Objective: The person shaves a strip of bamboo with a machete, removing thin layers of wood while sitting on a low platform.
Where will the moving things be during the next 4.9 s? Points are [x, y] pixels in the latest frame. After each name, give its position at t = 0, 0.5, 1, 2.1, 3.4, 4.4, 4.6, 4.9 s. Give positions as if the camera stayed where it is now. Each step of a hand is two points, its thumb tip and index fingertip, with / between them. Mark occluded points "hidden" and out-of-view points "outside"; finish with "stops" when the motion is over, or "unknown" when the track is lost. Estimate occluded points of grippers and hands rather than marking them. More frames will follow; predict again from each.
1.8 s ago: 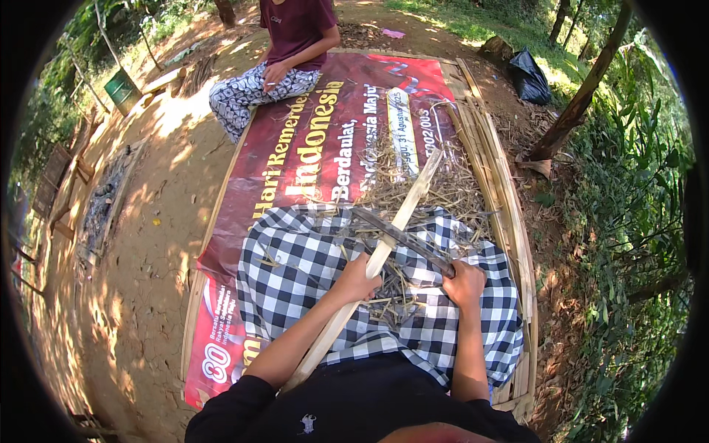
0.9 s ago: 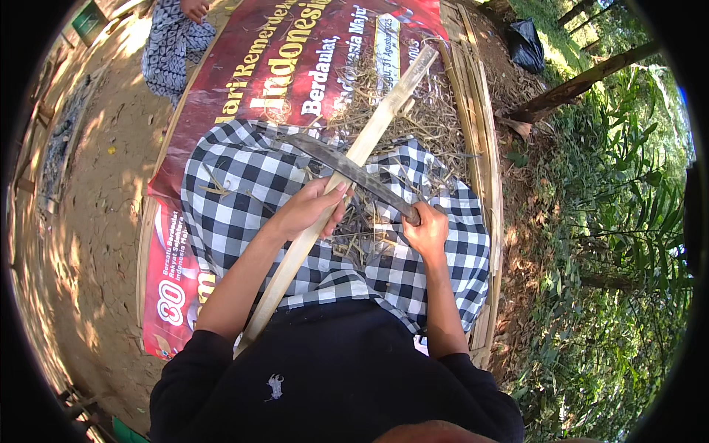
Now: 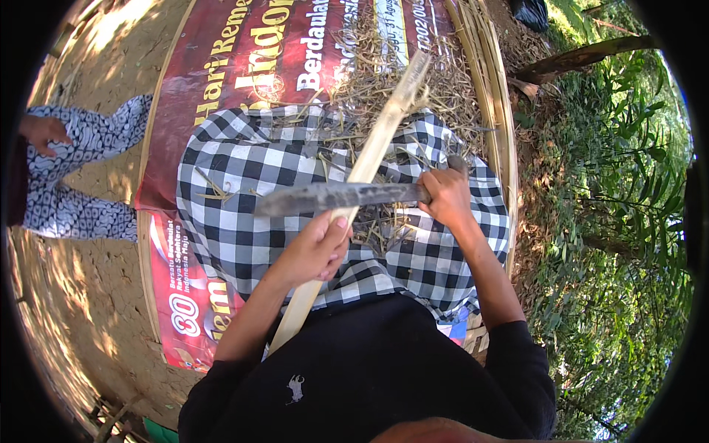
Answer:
wide bamboo strip: [348, 206] [380, 213] [424, 222] [464, 215] [485, 240] [473, 245] [478, 246] [481, 243]
machete: [352, 195] [445, 127] [490, 161] [524, 203] [464, 220] [480, 223] [479, 224] [430, 231]
left hand: [345, 217]/[350, 234] [364, 246]/[363, 260] [401, 250]/[394, 265] [444, 221]/[449, 229] [487, 232]/[472, 249] [472, 238]/[469, 254] [477, 245]/[473, 254] [485, 230]/[477, 247]
right hand: [422, 190]/[426, 183] [481, 173]/[486, 171] [505, 221]/[512, 219] [505, 268]/[504, 276] [481, 276]/[483, 288] [483, 282]/[487, 286] [477, 286]/[482, 289] [447, 289]/[457, 290]

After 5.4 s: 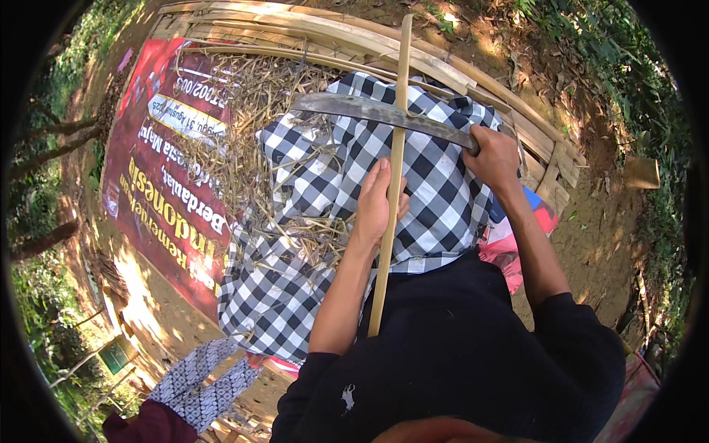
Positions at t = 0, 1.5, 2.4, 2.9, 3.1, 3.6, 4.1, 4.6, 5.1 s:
wide bamboo strip: [395, 177] [396, 199] [388, 180] [396, 172] [419, 195] [385, 194] [400, 193] [388, 188] [405, 181]
machete: [390, 115] [424, 104] [386, 136] [383, 123] [459, 35] [396, 122] [425, 140] [464, 79] [383, 147]
left hand: [384, 160]/[401, 172] [381, 208]/[392, 226] [372, 157]/[400, 185] [399, 153]/[405, 184] [423, 190]/[422, 220] [389, 182]/[399, 189] [406, 182]/[402, 194] [382, 168]/[409, 182] [405, 164]/[417, 184]
right hand: [466, 149]/[475, 144] [486, 146]/[496, 149] [477, 155]/[478, 145] [473, 139]/[476, 130] [506, 92]/[514, 94] [473, 153]/[484, 151] [492, 139]/[494, 127] [498, 128]/[508, 133] [473, 162]/[478, 152]

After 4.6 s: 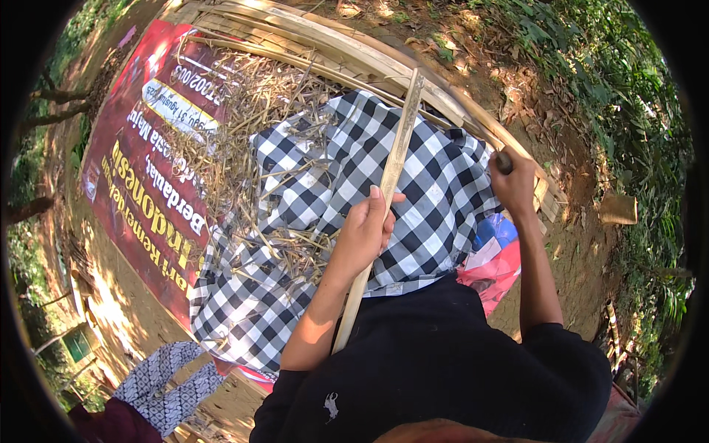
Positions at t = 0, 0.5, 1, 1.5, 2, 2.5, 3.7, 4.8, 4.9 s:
wide bamboo strip: [381, 206] [400, 201] [401, 217] [388, 214] [393, 218] [380, 203] [432, 194] [447, 211] [434, 208]
machete: [465, 109] [380, 164] [469, 95] [449, 109] [456, 92] [407, 135] [420, 155] [483, 150] [468, 139]
left hand: [379, 186]/[401, 202] [403, 184]/[410, 205] [404, 207]/[406, 227] [390, 183]/[407, 208] [400, 205]/[400, 224] [368, 180]/[393, 205] [433, 190]/[436, 210] [463, 198]/[456, 210] [449, 193]/[443, 206]
right hand: [491, 159]/[500, 164] [464, 189]/[470, 180] [507, 140]/[513, 138] [481, 179]/[489, 186] [492, 142]/[497, 144] [469, 176]/[480, 178] [487, 191]/[494, 186] [529, 192]/[537, 189] [517, 197]/[525, 194]

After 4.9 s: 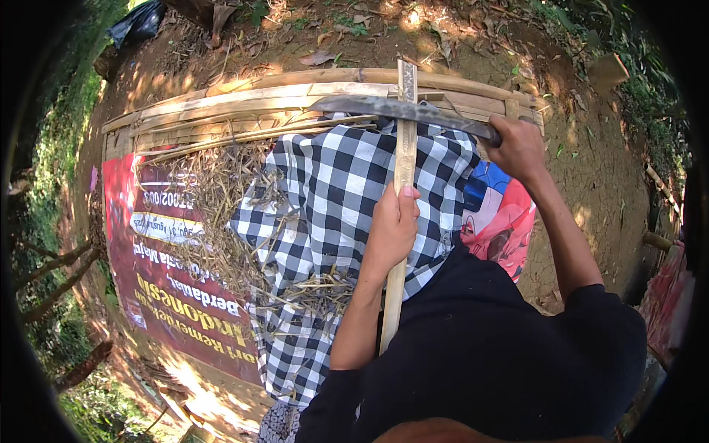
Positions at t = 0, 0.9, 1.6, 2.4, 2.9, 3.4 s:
wide bamboo strip: [403, 206] [432, 215] [426, 221] [387, 211] [368, 209] [371, 207]
machete: [410, 111] [455, 118] [444, 113] [461, 63] [352, 164] [353, 179]
left hand: [408, 186]/[414, 197] [436, 218]/[440, 227] [427, 219]/[430, 226] [391, 197]/[406, 198] [354, 194]/[383, 203] [362, 192]/[380, 210]
right hand: [491, 140]/[497, 132] [514, 149]/[520, 142] [500, 129]/[505, 127] [506, 124]/[518, 129] [444, 157]/[450, 149] [440, 155]/[441, 143]

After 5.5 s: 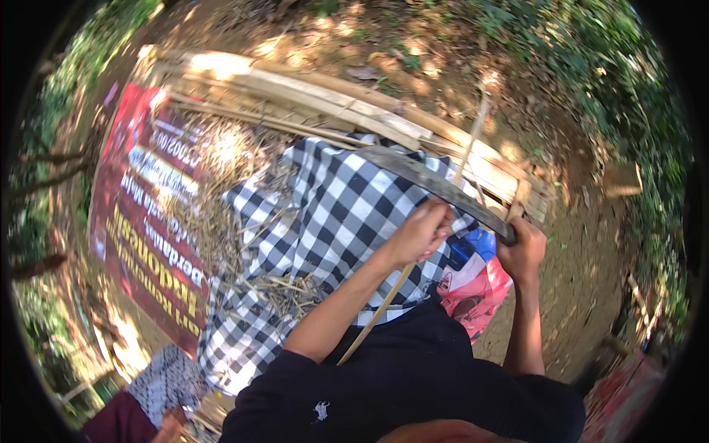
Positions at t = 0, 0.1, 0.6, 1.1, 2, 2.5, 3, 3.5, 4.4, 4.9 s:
wide bamboo strip: [433, 227] [442, 239] [441, 234] [436, 249] [429, 251] [417, 239] [410, 234] [439, 240] [439, 230] [434, 225]
machete: [441, 187] [466, 185] [437, 192] [526, 146] [425, 214] [524, 160] [388, 210] [586, 161] [496, 144] [485, 145]
left hand: [443, 207]/[450, 228] [461, 208]/[460, 217] [460, 207]/[454, 217] [450, 229]/[442, 245] [446, 225]/[438, 235] [426, 202]/[439, 226] [412, 212]/[421, 238] [448, 203]/[454, 238] [456, 182]/[462, 202] [410, 254]/[410, 278]
right hand: [502, 231]/[508, 226] [514, 231]/[521, 232] [500, 225]/[510, 222] [532, 200]/[534, 203] [490, 221]/[497, 215] [523, 227]/[525, 236] [465, 242]/[473, 239] [555, 206]/[555, 219] [464, 221]/[462, 236] [473, 226]/[478, 239]

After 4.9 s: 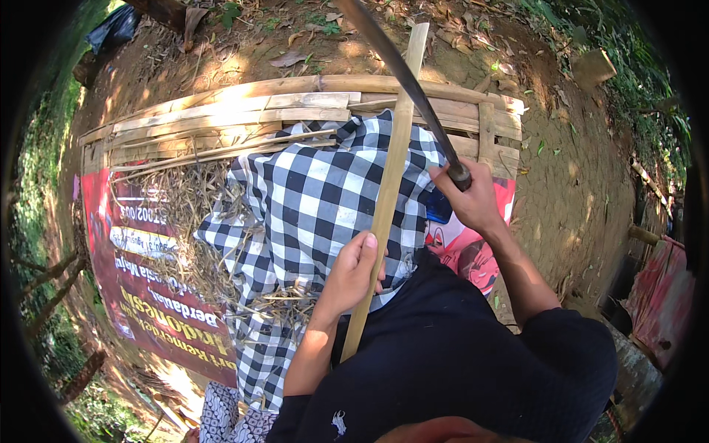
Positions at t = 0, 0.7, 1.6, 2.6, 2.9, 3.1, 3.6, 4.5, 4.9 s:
wide bamboo strip: [389, 190] [406, 200] [401, 190] [378, 190] [379, 184] [373, 184] [390, 179] [355, 179] [370, 181]
machete: [410, 83] [505, 74] [529, 87] [500, 40] [395, 132] [352, 204] [371, 211] [346, 194] [350, 203]
left hand: [372, 232]/[385, 254] [391, 211]/[402, 234] [384, 173]/[398, 197] [369, 181]/[388, 202] [361, 184]/[400, 196] [370, 192]/[394, 191] [384, 199]/[393, 201] [360, 211]/[372, 204] [371, 214]/[380, 224]
right hand: [432, 174]/[445, 186] [511, 116]/[516, 125] [524, 123]/[527, 130] [515, 103]/[521, 111] [460, 172]/[471, 174] [448, 191]/[450, 183] [452, 188]/[456, 178] [438, 193]/[442, 186] [441, 186]/[443, 174]

